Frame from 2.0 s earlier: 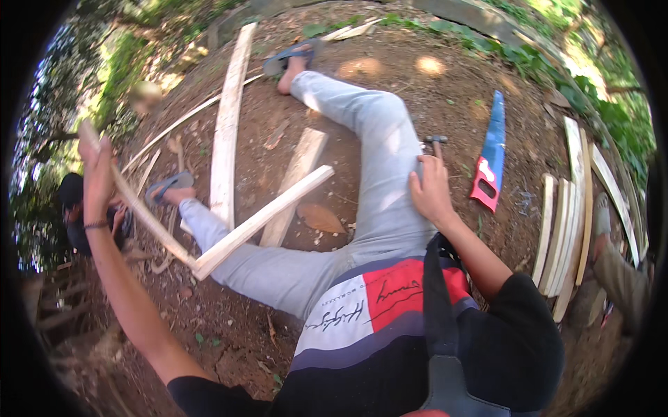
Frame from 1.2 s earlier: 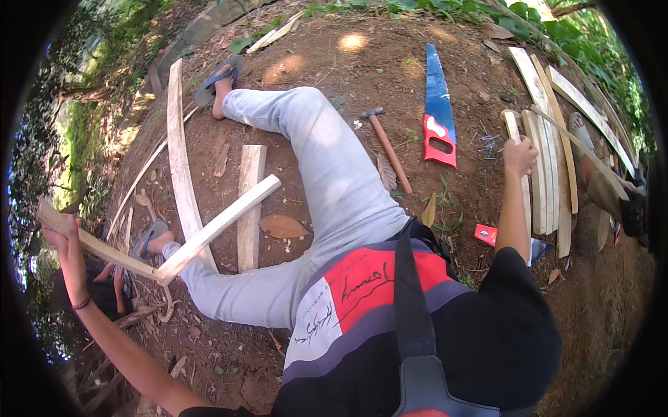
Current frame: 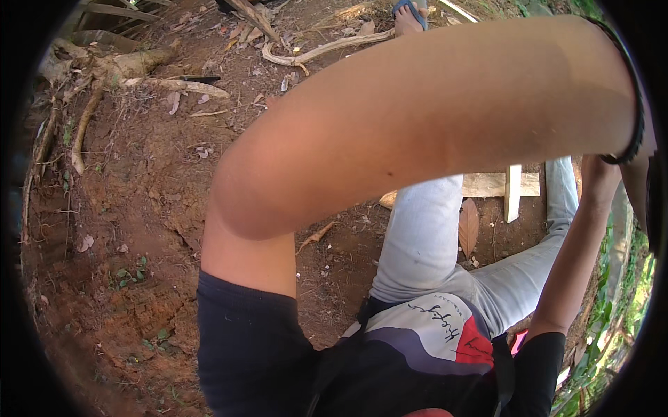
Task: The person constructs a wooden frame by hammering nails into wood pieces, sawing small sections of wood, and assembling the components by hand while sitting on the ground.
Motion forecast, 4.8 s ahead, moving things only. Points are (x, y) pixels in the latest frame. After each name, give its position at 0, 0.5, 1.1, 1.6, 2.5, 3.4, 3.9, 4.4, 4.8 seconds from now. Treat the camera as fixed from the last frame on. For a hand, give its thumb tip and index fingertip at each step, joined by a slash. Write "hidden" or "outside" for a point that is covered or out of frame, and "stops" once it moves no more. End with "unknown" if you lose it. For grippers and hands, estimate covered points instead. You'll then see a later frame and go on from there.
L-shaped wooden frame: (512, 191) (505, 81) (506, 73) (500, 75) (572, 87) (616, 247) (635, 253) (638, 257) (633, 267)
narrow wooden strip: (382, 75) (382, 75) (382, 75) (367, 116) (296, 160) outside outside outside outside
right hand: (596, 130)/(607, 114) (490, 201)/(501, 180) (536, 39)/(560, 21) (554, 50)/(565, 28) (582, 52)/(596, 40) unknown

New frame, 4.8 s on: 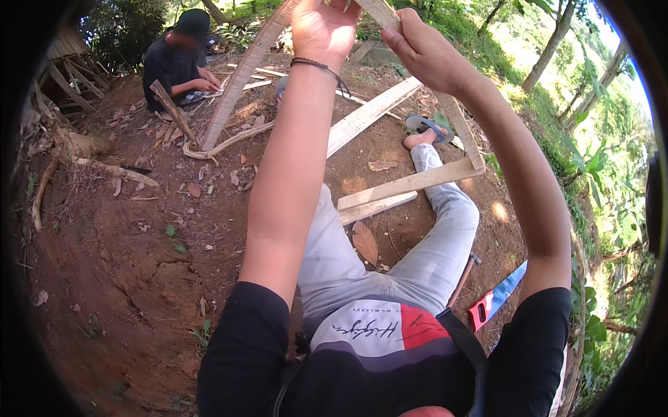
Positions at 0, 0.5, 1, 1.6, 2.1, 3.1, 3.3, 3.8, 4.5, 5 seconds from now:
L-shaped wooden frame: (468, 144) (434, 138) (401, 75) (363, 87) (381, 93) (392, 86) (373, 80) (337, 94) (351, 94) (363, 90)
narrow wooden strip: (250, 60) (219, 121) (223, 164) (217, 178) (223, 179) (202, 145) (203, 153) (213, 183) (225, 191) (226, 195)
left hand: outside (218, 71)/(227, 50) (201, 133)/(204, 107) (202, 162)/(203, 131) (210, 162)/(215, 131) (201, 168)/(213, 138) (202, 169)/(217, 136) (179, 172)/(193, 164) (201, 153)/(209, 129) (227, 159)/(218, 121)
right hand: (384, 29)/(396, 35) (295, 66)/(308, 57) (255, 110)/(265, 94) (246, 130)/(244, 106) (260, 133)/(260, 108) (200, 161)/(213, 131) (202, 158)/(201, 137) (205, 158)/(202, 139) (218, 147)/(230, 132) (229, 150)/(233, 125)

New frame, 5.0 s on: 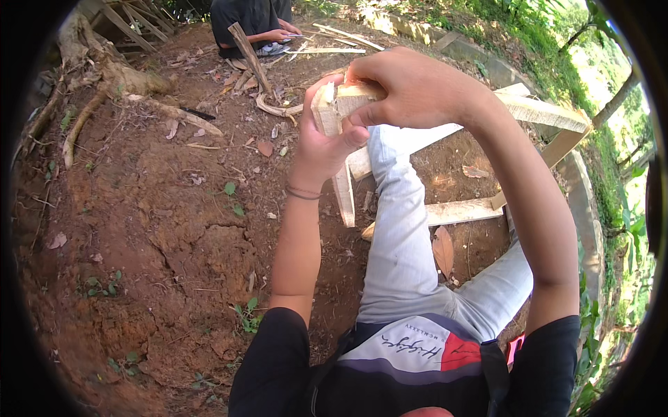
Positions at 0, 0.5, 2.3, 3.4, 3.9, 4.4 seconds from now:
L-shaped wooden frame: (543, 114) (555, 116) (600, 152) (403, 146) (423, 157) (417, 160)
narrow wooden strip: (341, 179) (339, 164) (312, 158) (341, 285) stops
hand saw with red handle: (516, 349) (516, 349) (516, 349) (516, 349) (534, 336) (581, 287)
left hand: (357, 133)/(338, 79) (313, 180)/(345, 98) (325, 176)/(309, 146) (423, 185)/(424, 187) (460, 207)/(465, 190) (479, 216)/(470, 197)
right hand: (358, 121)/(363, 89) (385, 158)/(377, 115) unknown

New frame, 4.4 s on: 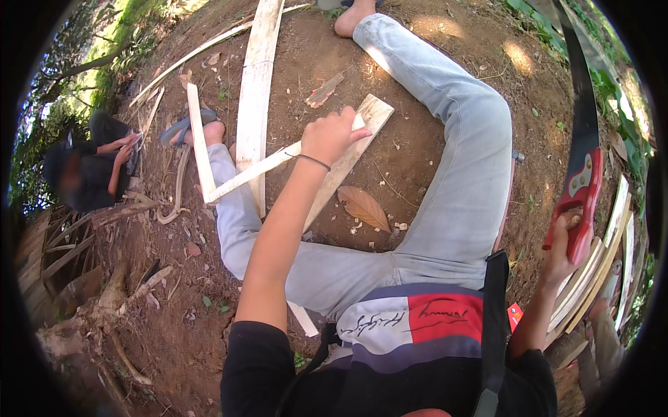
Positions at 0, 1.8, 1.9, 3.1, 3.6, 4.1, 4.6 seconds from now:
L-shaped wooden frame: (250, 173) (280, 205) (280, 203) (295, 200) (250, 231) (250, 236) (251, 236)
hand saw with red handle: (582, 146) (392, 144) (392, 143) (391, 179) (390, 178) (404, 199) (408, 188)
left hand: (370, 135)/(343, 123) (370, 137)/(349, 130) (371, 136)/(350, 130) (357, 162)/(328, 147) stops
right hand: (564, 215)/(563, 215) (446, 189)/(443, 187) (446, 190)/(443, 188) (412, 236)/(424, 233) (426, 246)/(436, 246) (435, 250)/(445, 249) (438, 236)/(450, 239)

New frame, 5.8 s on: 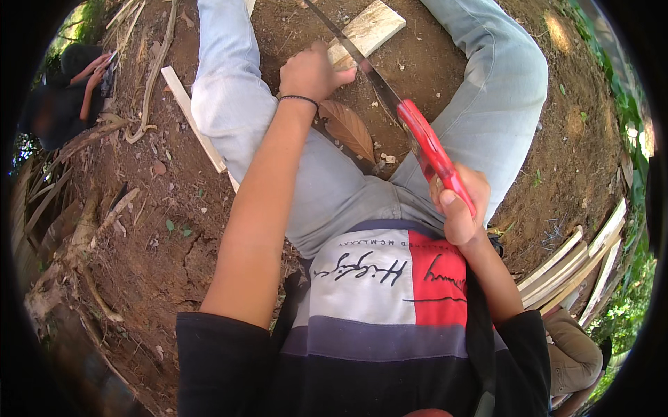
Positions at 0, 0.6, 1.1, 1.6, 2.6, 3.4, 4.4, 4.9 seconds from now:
L-shaped wooden frame: (213, 156) (214, 156) (218, 154) (187, 72) stops
hand saw with red handle: (402, 107) (490, 59) (375, 80) (367, 95) (397, 128) (406, 146) (414, 132) (414, 151)
left hand: (353, 76)/(319, 58) (343, 56)/(318, 41) (297, 20)/(312, 45) (292, 21)/(313, 51) (304, 19)/(313, 54) (314, 21)/(314, 52) stops
right hand: (438, 197)/(442, 200) (535, 181)/(503, 167) (410, 166)/(423, 165) (404, 190)/(418, 186) (440, 223)/(451, 220) (447, 248)/(461, 243) (455, 231)/(468, 229) (455, 247)/(465, 240)

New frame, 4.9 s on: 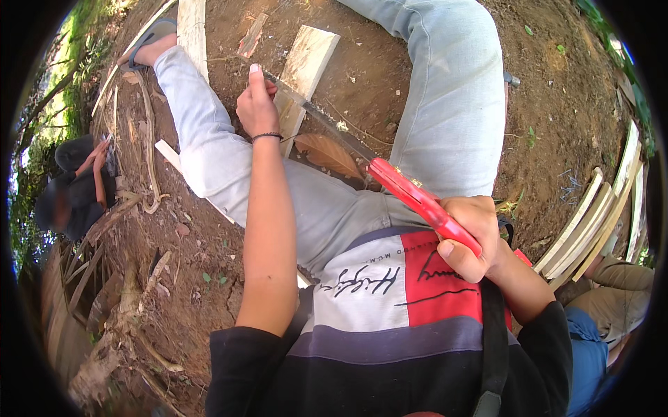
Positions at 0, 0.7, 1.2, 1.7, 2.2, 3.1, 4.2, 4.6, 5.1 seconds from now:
L-shaped wooden frame: (169, 154) (169, 153) (172, 150) (195, 183) (215, 215) (176, 180) (230, 215) stops
narrow wooden strip: (303, 280) (303, 280) (303, 280) (303, 280) (303, 280) (303, 280) (269, 226) (278, 275) (140, 222)
hand saw with red handle: (374, 164) (372, 162) (379, 162) (391, 168) (404, 160) (561, 112) (537, 138) stops
left hand: (254, 67)/(272, 90) (250, 70)/(270, 94) (253, 68)/(270, 91) (249, 64)/(259, 73) (265, 69)/(276, 75) (298, 90)/(293, 82) (278, 224)/(269, 230) (278, 286)/(279, 280) (151, 174)/(168, 161)
right hand: (440, 245)/(452, 235) (442, 247)/(455, 236) (437, 253)/(451, 241) (420, 237)/(432, 228) (460, 246)/(465, 231) (545, 157)/(552, 163) (338, 177)/(335, 156) (338, 209)/(335, 190) (285, 249)/(262, 187)

